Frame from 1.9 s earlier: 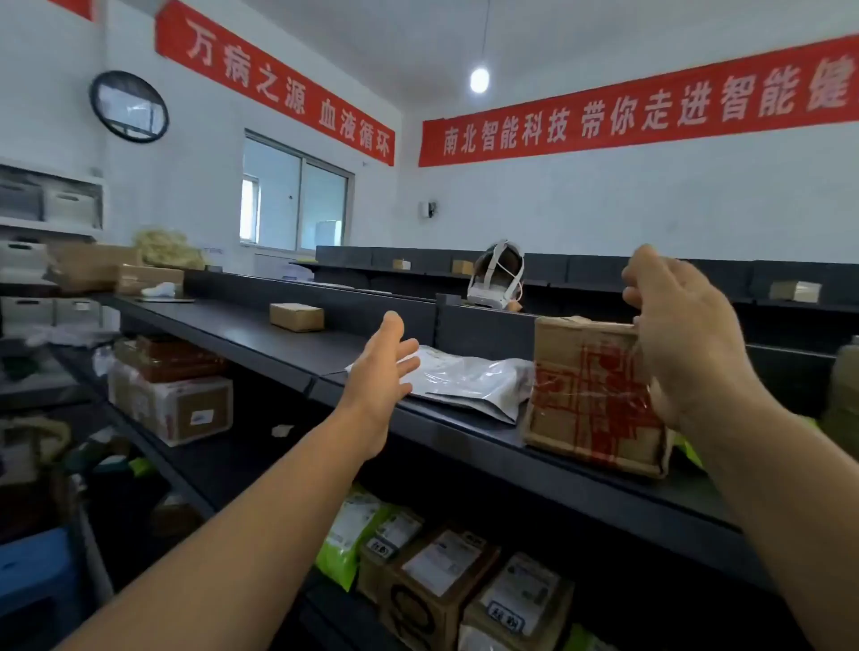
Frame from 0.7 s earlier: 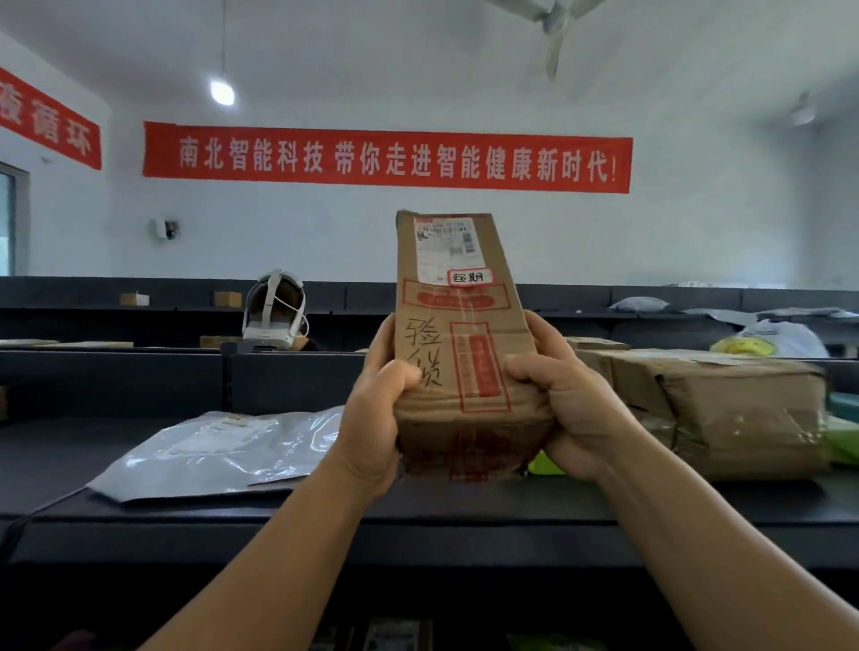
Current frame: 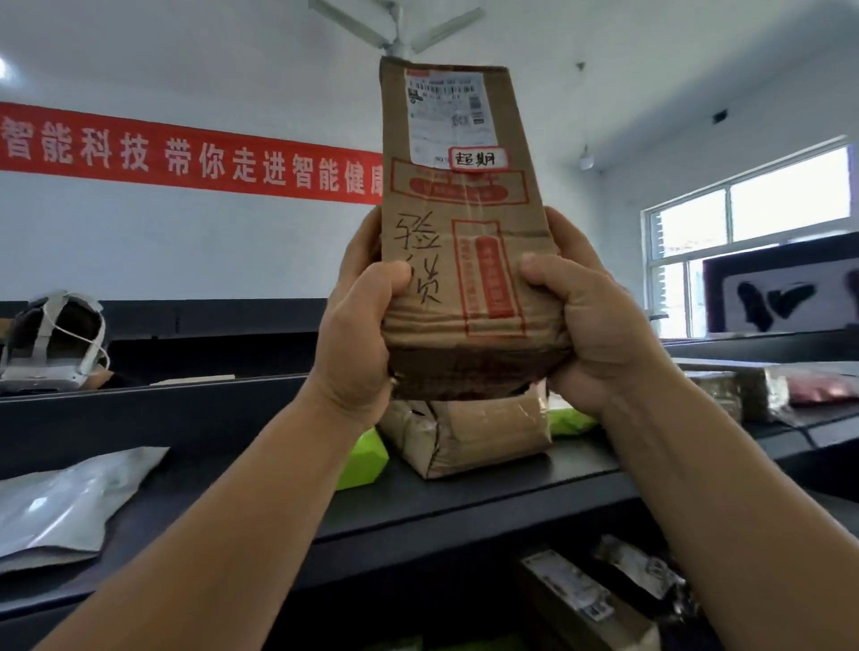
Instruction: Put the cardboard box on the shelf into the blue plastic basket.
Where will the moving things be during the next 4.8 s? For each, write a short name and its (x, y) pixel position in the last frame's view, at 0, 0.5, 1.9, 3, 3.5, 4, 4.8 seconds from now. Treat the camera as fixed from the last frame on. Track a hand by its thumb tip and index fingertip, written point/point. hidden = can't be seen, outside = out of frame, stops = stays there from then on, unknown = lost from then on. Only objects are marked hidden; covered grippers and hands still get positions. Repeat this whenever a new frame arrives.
long cardboard box with red tape: (463, 231) outside outside outside outside outside outside
left hand: (404, 272)/(417, 214) (843, 312)/(821, 257) outside outside outside outside outside
right hand: (507, 268)/(504, 213) outside outside outside outside outside outside

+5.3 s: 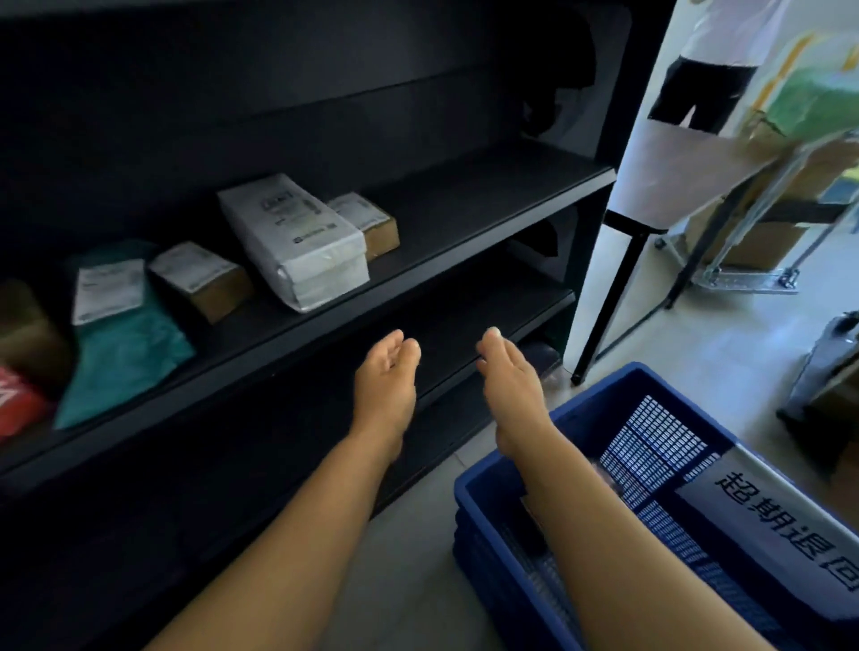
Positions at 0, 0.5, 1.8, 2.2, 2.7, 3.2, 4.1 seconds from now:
left hand: (414, 339)/(402, 326) (37, 399)/(43, 377) unknown
right hand: (490, 328)/(478, 327) (143, 343)/(158, 345) unknown

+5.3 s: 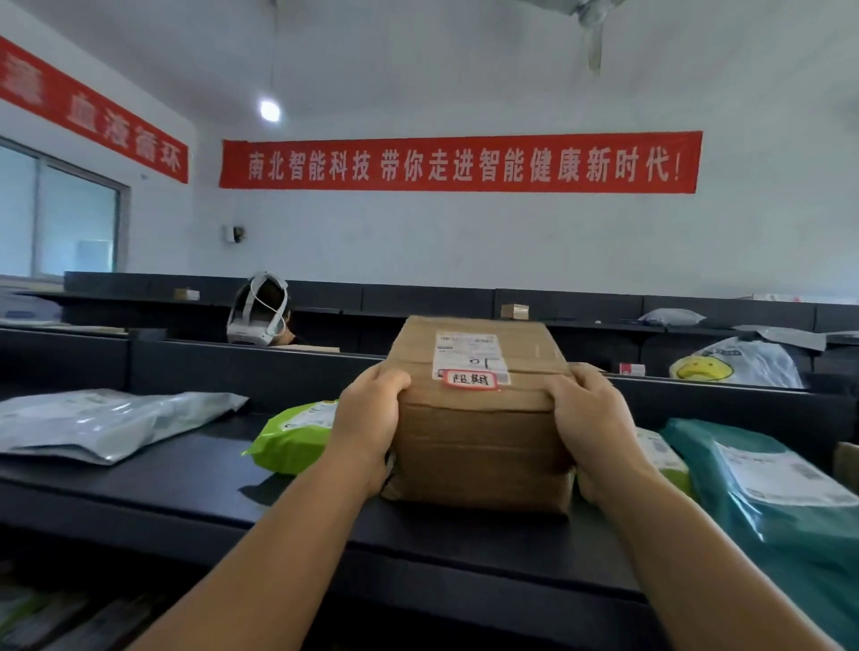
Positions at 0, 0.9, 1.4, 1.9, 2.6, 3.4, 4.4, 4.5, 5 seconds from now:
large brown cardboard box: (476, 409) (556, 360) outside hidden hidden hidden hidden hidden hidden
left hand: (412, 380)/(429, 379) (478, 359)/(463, 331) (796, 401)/(709, 339) unknown
right hand: (553, 379)/(541, 371) (660, 371)/(668, 329) outside unknown

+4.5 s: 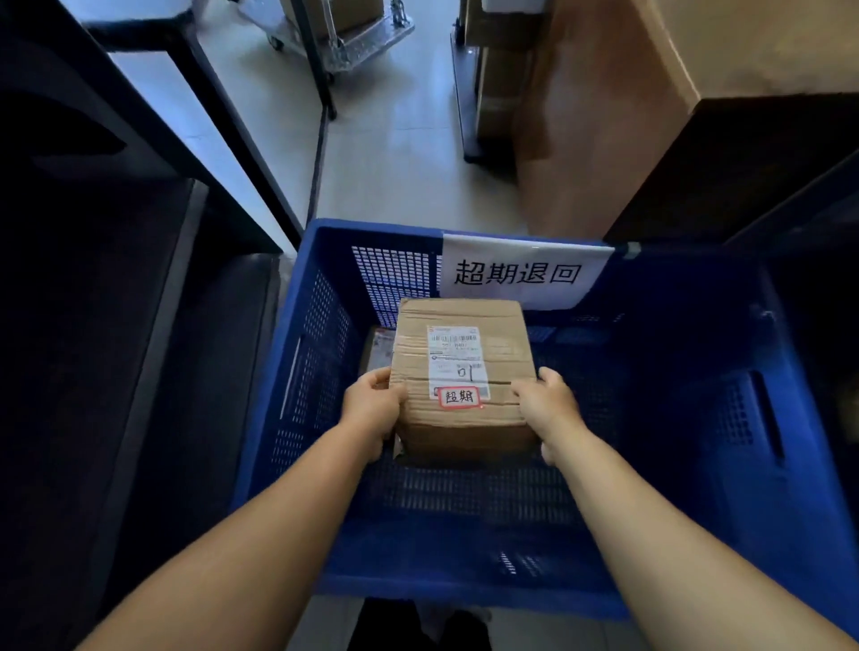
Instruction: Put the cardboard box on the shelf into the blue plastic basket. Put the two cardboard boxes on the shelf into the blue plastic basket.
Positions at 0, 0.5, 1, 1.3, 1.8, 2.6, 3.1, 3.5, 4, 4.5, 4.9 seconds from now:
large brown cardboard box: (464, 378) (452, 378) (441, 369) (435, 367) (417, 358) hidden hidden hidden hidden hidden hidden
left hand: (403, 390)/(399, 372) (411, 387)/(416, 376) (413, 394)/(413, 379) (414, 380)/(405, 370) (371, 315)/(365, 313) unknown
right hand: (513, 380)/(523, 367) (473, 390)/(488, 385) (458, 384)/(470, 377) (452, 374)/(461, 374) (435, 310)/(440, 306) unknown

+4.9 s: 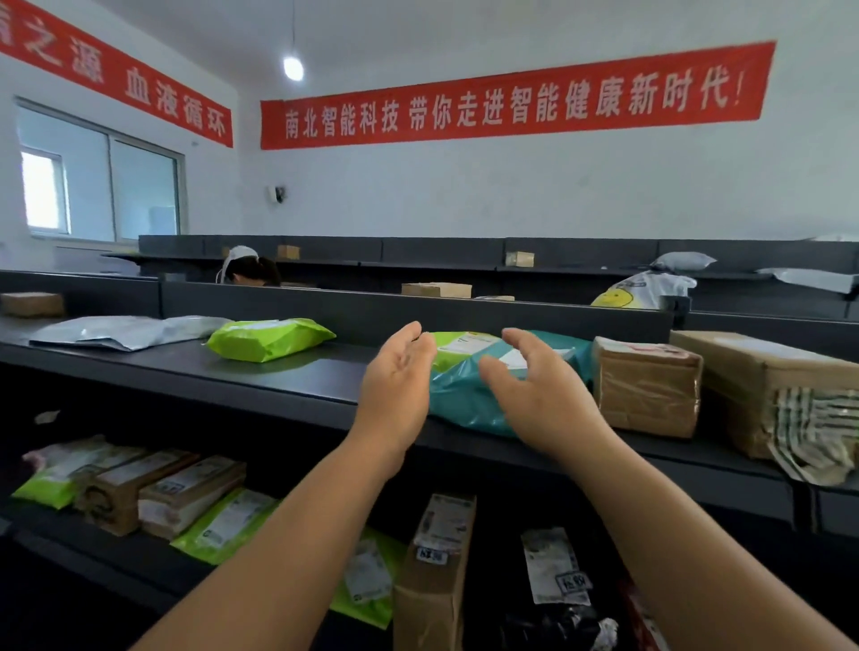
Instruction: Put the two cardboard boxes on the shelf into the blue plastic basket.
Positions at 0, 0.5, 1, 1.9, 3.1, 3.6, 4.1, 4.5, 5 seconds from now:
small taped cardboard box with red sticker: (647, 385) (647, 385) (647, 385) (647, 385) (653, 364) (665, 308) (675, 327) (682, 356) (699, 374)
cardboard box with striped tape and blue sticker: (772, 396) (772, 396) (772, 396) (772, 396) (772, 396) (772, 396) (772, 396) (772, 396) (788, 405)
teal plastic mailer: (490, 383) (511, 394) (524, 385) (514, 387) stops
lime green plastic mailer: (460, 349) (472, 347) (454, 355) (425, 358) stops
left hand: (431, 331)/(424, 319) (462, 349)/(473, 328) (455, 364)/(474, 350) (506, 305)/(499, 272) (625, 338)/(619, 335) (635, 309)/(613, 305) (643, 306)/(631, 304) (650, 327)/(639, 331) (667, 345)/(673, 350)
right hand: (482, 352)/(500, 322) (464, 390)/(484, 363) (487, 385)/(479, 365) (539, 322)/(567, 280) (691, 344)/(694, 331) (714, 320)/(717, 307) (832, 269)/(815, 244) outside outside/(818, 386)

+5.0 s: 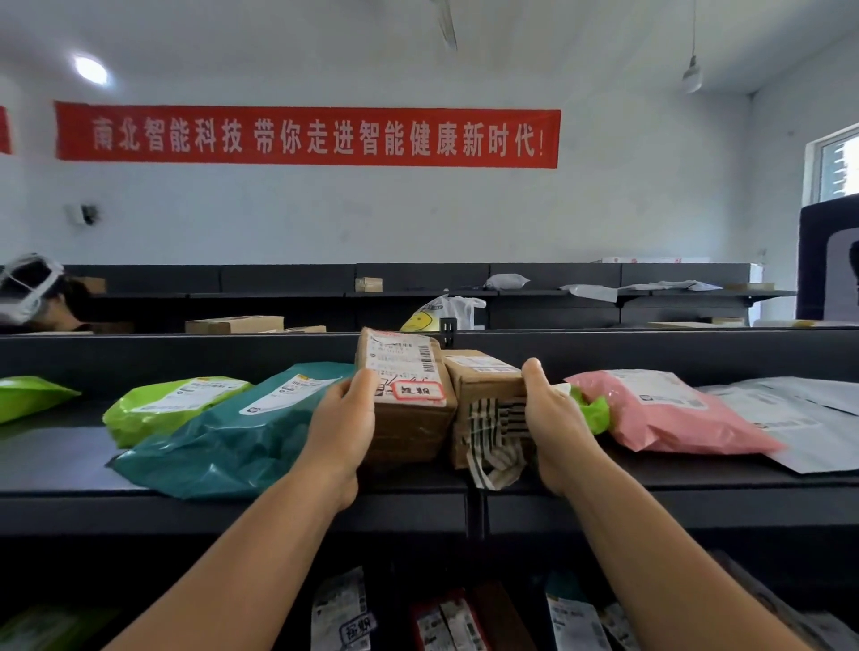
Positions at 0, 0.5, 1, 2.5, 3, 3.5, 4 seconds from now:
small taped cardboard box with red sticker: (404, 397) (404, 366) (483, 399) hidden hidden hidden hidden
cardboard box with striped tape and blue sticker: (486, 413) (496, 355) (606, 396) hidden hidden hidden hidden
left hand: (376, 372)/(393, 375) (371, 387)/(366, 354) (452, 405)/(446, 365) unknown
right hand: (526, 360)/(497, 395) (548, 387)/(519, 361) (652, 404)/(640, 405) unknown

